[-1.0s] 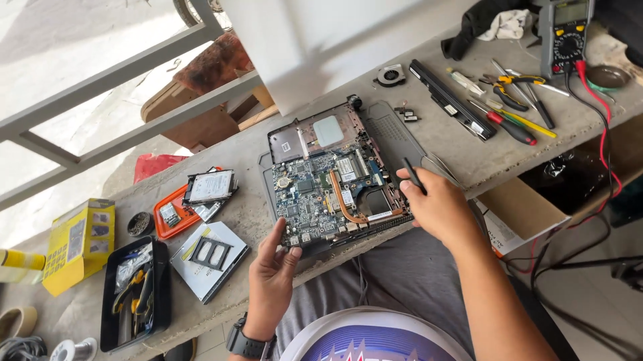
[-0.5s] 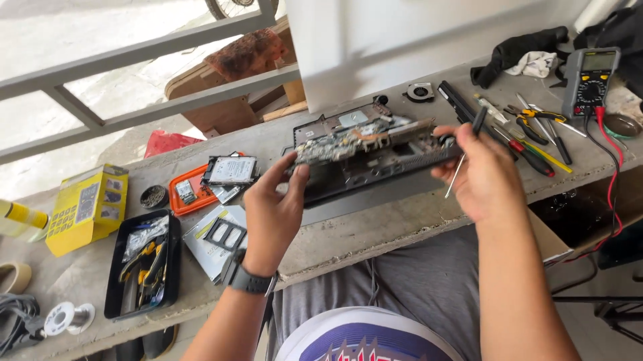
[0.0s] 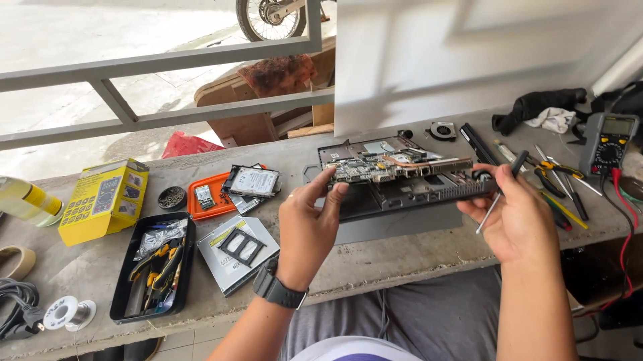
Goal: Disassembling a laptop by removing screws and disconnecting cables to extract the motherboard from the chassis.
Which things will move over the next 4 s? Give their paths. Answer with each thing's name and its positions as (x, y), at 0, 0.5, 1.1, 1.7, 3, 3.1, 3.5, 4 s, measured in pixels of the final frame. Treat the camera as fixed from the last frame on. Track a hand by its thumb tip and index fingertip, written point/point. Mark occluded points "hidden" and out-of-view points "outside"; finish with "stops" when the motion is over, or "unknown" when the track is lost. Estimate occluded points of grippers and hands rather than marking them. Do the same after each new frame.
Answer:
thin black-handled screwdriver: (502, 191) (502, 199) (500, 202) (501, 202) (501, 207) (501, 210) (500, 212) (499, 214)
left hand: (344, 186)/(336, 169) (338, 188)/(332, 171) (338, 175)/(335, 164) (343, 169)/(336, 155) (347, 181)/(341, 161) (346, 186)/(342, 165) (347, 192)/(342, 172) (347, 191)/(342, 171)
right hand: (501, 166)/(479, 168) (500, 174)/(477, 176) (500, 176)/(476, 177) (500, 176)/(477, 179) (500, 182)/(480, 183) (498, 185)/(478, 185) (497, 191)/(480, 189) (496, 192)/(475, 191)

